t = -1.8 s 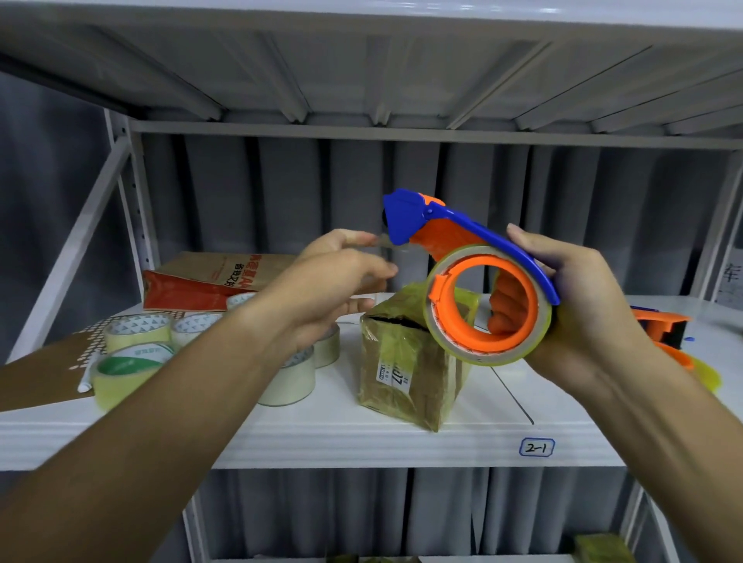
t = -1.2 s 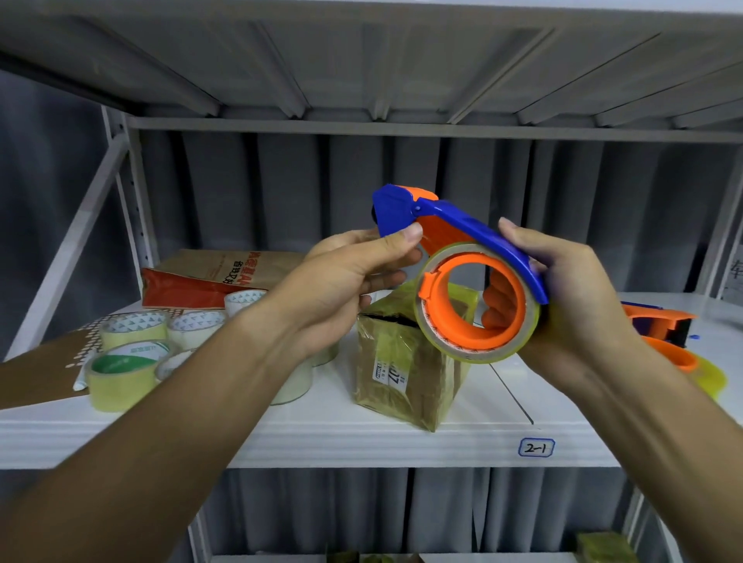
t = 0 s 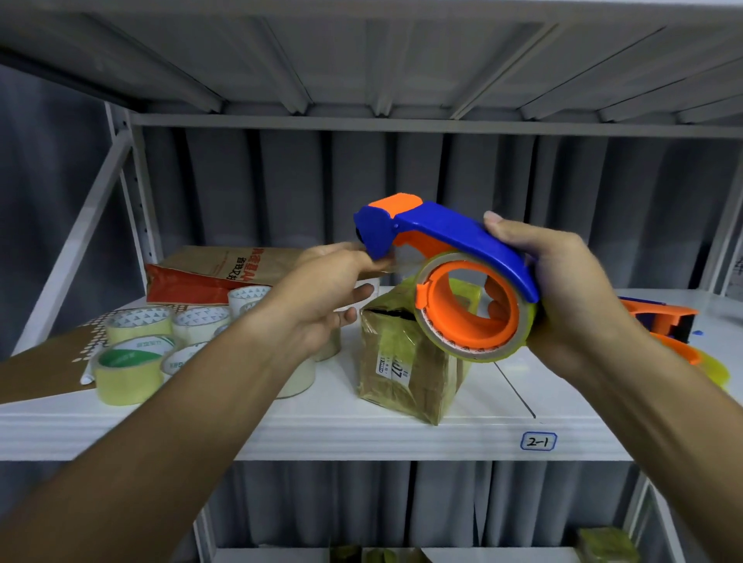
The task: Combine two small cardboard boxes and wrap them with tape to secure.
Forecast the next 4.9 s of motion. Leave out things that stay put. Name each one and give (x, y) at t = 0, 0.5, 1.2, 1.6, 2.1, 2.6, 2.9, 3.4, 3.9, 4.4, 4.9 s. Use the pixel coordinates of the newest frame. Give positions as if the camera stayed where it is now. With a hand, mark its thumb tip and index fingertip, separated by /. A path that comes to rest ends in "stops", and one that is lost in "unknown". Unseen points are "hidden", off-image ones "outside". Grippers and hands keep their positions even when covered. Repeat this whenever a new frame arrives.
blue and orange tape dispenser: (455, 276) (453, 289) (453, 277) (462, 296) (456, 304) (457, 303) (463, 303) (468, 309) (554, 322) (568, 326) (617, 327)
small yellow-taped box with white label: (412, 353) (412, 353) (412, 353) (412, 353) (410, 356) (411, 357) (413, 356) (416, 357) (422, 344) (428, 341) (433, 340)
left hand: (389, 256)/(390, 252) (373, 282)/(379, 269) (347, 283)/(358, 283) (356, 293)/(366, 291) (372, 294)/(362, 282) (366, 307)/(393, 295) (377, 294)/(383, 279) (385, 303)/(398, 296) (397, 303)/(401, 310) (430, 305)/(430, 317) (445, 312)/(433, 318)
right hand: (483, 222)/(465, 229) (450, 226)/(441, 250) (449, 211)/(442, 226) (481, 246)/(465, 252) (454, 244)/(454, 257) (459, 239)/(454, 255) (466, 238)/(460, 258) (463, 245)/(462, 267) (563, 255)/(542, 273) (576, 273)/(557, 303) (629, 282)/(598, 304)

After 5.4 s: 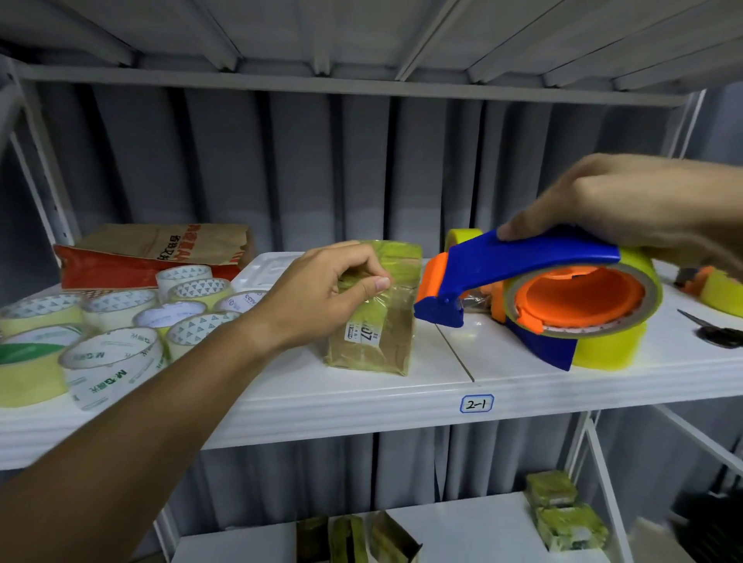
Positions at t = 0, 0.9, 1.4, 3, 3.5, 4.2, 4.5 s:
blue and orange tape dispenser: (546, 282) (559, 288) (591, 290) hidden (635, 273) (532, 266) (510, 281)
small yellow-taped box with white label: (375, 310) (372, 313) (374, 313) (373, 316) (378, 308) (395, 300) (391, 296)
left hand: (384, 281)/(381, 287) (384, 281)/(377, 288) (385, 280)/(379, 290) (384, 280)/(376, 292) (381, 281)/(388, 267) (428, 267)/(380, 278) (403, 274)/(374, 272)
right hand: (479, 235)/(512, 248) (519, 244)/(537, 250) (563, 248)/(573, 269) unknown

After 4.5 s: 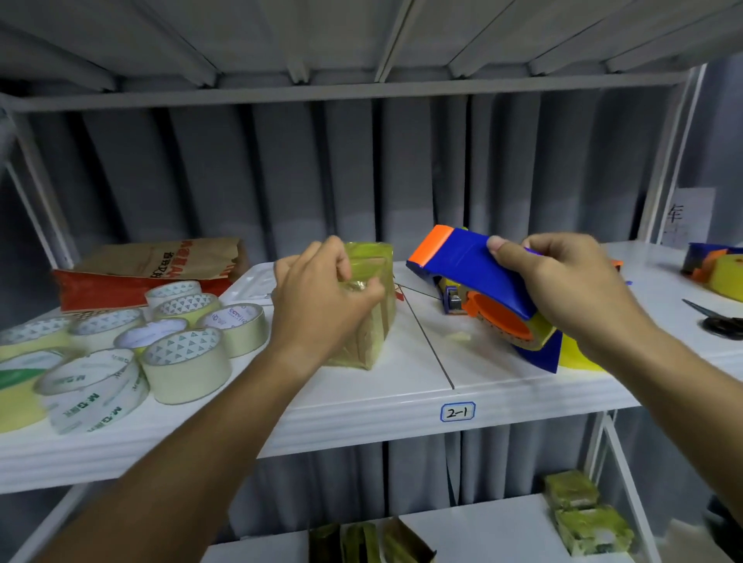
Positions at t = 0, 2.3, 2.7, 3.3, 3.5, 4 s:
blue and orange tape dispenser: (488, 282) (414, 347) (414, 347) hidden hidden hidden
small yellow-taped box with white label: (360, 304) outside outside outside outside (540, 514)
left hand: (374, 280)/(344, 281) outside outside outside outside (560, 545)/(521, 529)
right hand: (490, 234)/(508, 280) outside outside outside outside (588, 559)/(590, 552)

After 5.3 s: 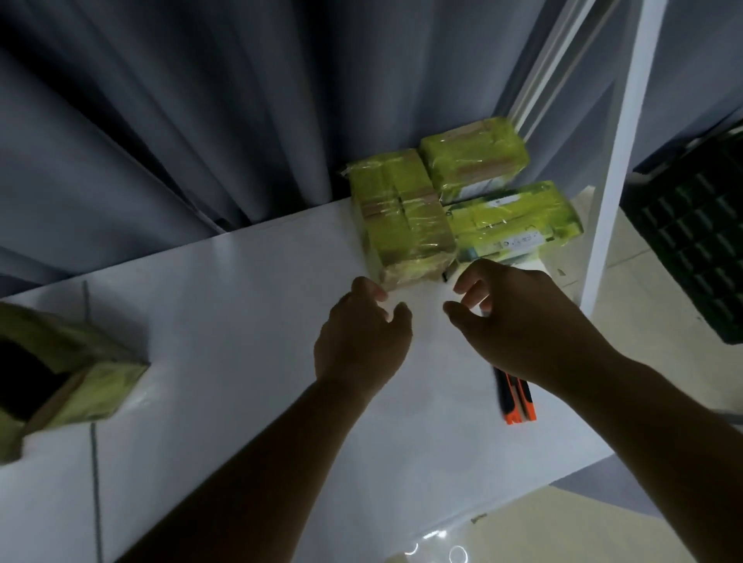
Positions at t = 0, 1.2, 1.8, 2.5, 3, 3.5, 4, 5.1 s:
left hand: (402, 298)/(382, 292) outside outside outside unknown
right hand: (441, 302)/(452, 289) outside outside outside unknown

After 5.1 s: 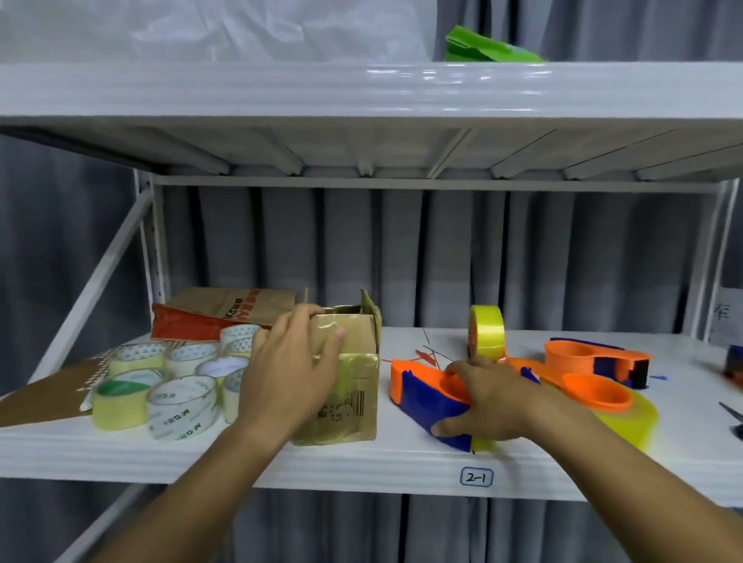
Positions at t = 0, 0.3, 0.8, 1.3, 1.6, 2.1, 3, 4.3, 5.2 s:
blue and orange tape dispenser: (441, 402) (438, 401) (445, 336) (418, 328) (413, 327) (420, 315) (438, 301) (401, 293) (407, 292)
yellow-taped cardboard box with printed barcode: (339, 375) (339, 374) (333, 375) (331, 377) (326, 375) (333, 377) (361, 381) stops
left hand: (338, 328)/(323, 313) (301, 322)/(311, 308) (311, 338)/(317, 356) (330, 331)/(335, 315) (329, 341)/(346, 331) (343, 333)/(350, 340) (367, 319)/(377, 323) (329, 305)/(323, 286) (340, 294)/(341, 299)
right hand: (430, 428)/(444, 367) (437, 421)/(444, 358) (437, 350)/(461, 307) (396, 345)/(423, 294) (395, 343)/(416, 296) (409, 322)/(421, 325) (426, 327)/(433, 298) (398, 259)/(388, 299) (409, 264)/(402, 296)

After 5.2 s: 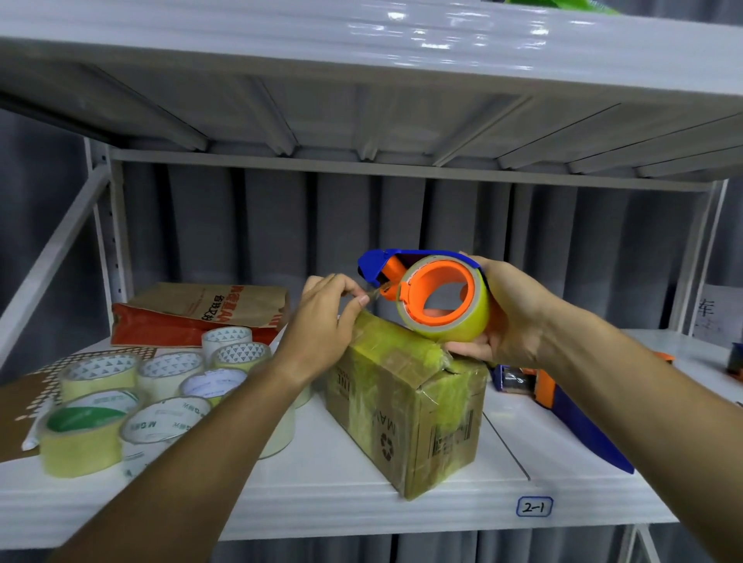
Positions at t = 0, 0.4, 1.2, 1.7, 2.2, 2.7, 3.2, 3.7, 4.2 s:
left hand: (361, 295)/(362, 301) (351, 284)/(357, 287) (371, 298)/(370, 302) (365, 307)/(360, 308) (360, 307)/(354, 312) (368, 311)/(362, 313) (361, 307)/(362, 310) (373, 316)/(372, 316) (368, 316)/(373, 316)
right hand: (449, 261)/(439, 298) (452, 265)/(442, 297) (454, 267)/(439, 295) (439, 247)/(431, 290) (452, 267)/(443, 298) (462, 258)/(451, 285) (452, 257)/(446, 278) (456, 260)/(448, 283) (449, 257)/(439, 279)

